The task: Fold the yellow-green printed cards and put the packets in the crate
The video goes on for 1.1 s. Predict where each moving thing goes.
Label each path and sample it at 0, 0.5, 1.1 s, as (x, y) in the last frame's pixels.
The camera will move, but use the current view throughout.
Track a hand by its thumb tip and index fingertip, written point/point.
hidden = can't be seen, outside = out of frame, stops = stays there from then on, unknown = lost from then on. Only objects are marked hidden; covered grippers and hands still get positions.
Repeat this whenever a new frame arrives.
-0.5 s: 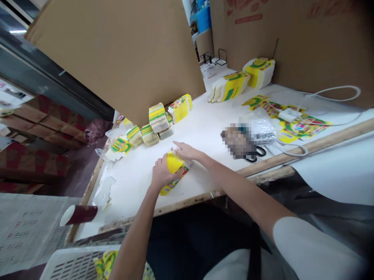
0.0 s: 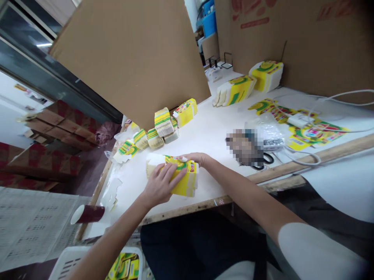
stack of yellow-green printed cards: (174, 174) (167, 170) (164, 172)
left hand: (173, 184)/(185, 169) (155, 174)/(143, 162) (170, 177)/(156, 165)

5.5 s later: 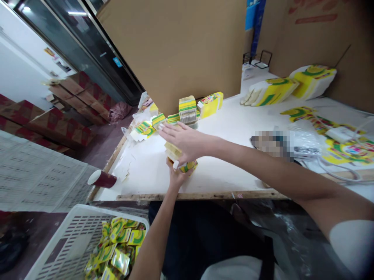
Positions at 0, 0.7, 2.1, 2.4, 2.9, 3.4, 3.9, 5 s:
stack of yellow-green printed cards: (180, 156) (179, 158) (190, 160) (189, 166) (186, 167) (181, 170) (180, 169) (182, 166)
right hand: (178, 166)/(160, 140) (176, 172)/(160, 150) (194, 147)/(187, 145) (196, 173)/(193, 150) (196, 179)/(188, 150) (194, 178)/(186, 150) (192, 174)/(187, 149) (192, 174)/(186, 148)

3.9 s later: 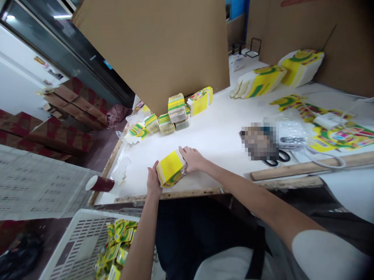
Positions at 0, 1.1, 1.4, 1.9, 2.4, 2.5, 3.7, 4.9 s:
left hand: (150, 167)/(159, 161) (178, 174)/(167, 157) (182, 174)/(170, 155) (176, 176)/(163, 160) (175, 176)/(162, 160) (175, 176)/(162, 160) (175, 172)/(161, 162) (175, 171)/(162, 161)
right hand: (184, 172)/(178, 148) (184, 172)/(177, 147) (183, 173)/(177, 148) (189, 159)/(185, 162) (189, 162)/(187, 165) (190, 163)/(188, 166) (181, 175)/(181, 170) (194, 187)/(191, 184)

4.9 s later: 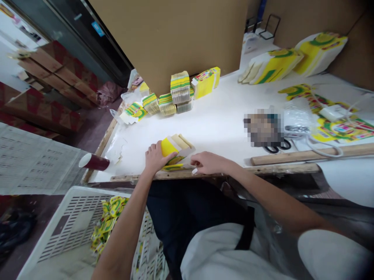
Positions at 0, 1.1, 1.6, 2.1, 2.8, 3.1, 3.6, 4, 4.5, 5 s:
right hand: (194, 168)/(191, 165) (185, 148)/(186, 148) (181, 151)/(182, 152) (192, 163)/(185, 164) (187, 148)/(185, 144) (179, 153)/(179, 154) (192, 161)/(188, 162) (190, 145)/(186, 147) (183, 146)/(183, 144) (177, 152)/(179, 154)

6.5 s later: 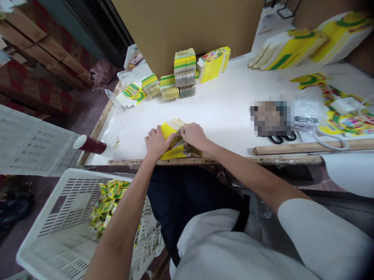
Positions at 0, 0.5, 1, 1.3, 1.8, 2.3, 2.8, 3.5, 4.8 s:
right hand: (182, 132)/(183, 133) (187, 134)/(183, 134) (191, 129)/(185, 129) (191, 130)/(187, 132) (179, 134)/(181, 136) (188, 133)/(184, 134) (191, 130)/(184, 128) (181, 131)/(183, 131) (188, 129)/(185, 132)

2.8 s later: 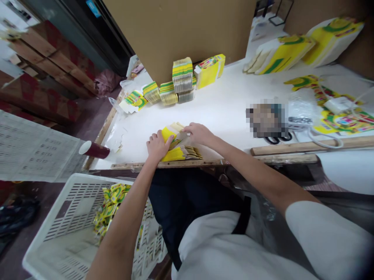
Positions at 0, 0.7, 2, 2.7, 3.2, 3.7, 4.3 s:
right hand: (189, 134)/(182, 132) (180, 134)/(181, 135) (187, 133)/(183, 135) (173, 140)/(175, 142) (188, 144)/(182, 145) (186, 132)/(184, 133) (175, 139)/(175, 142)

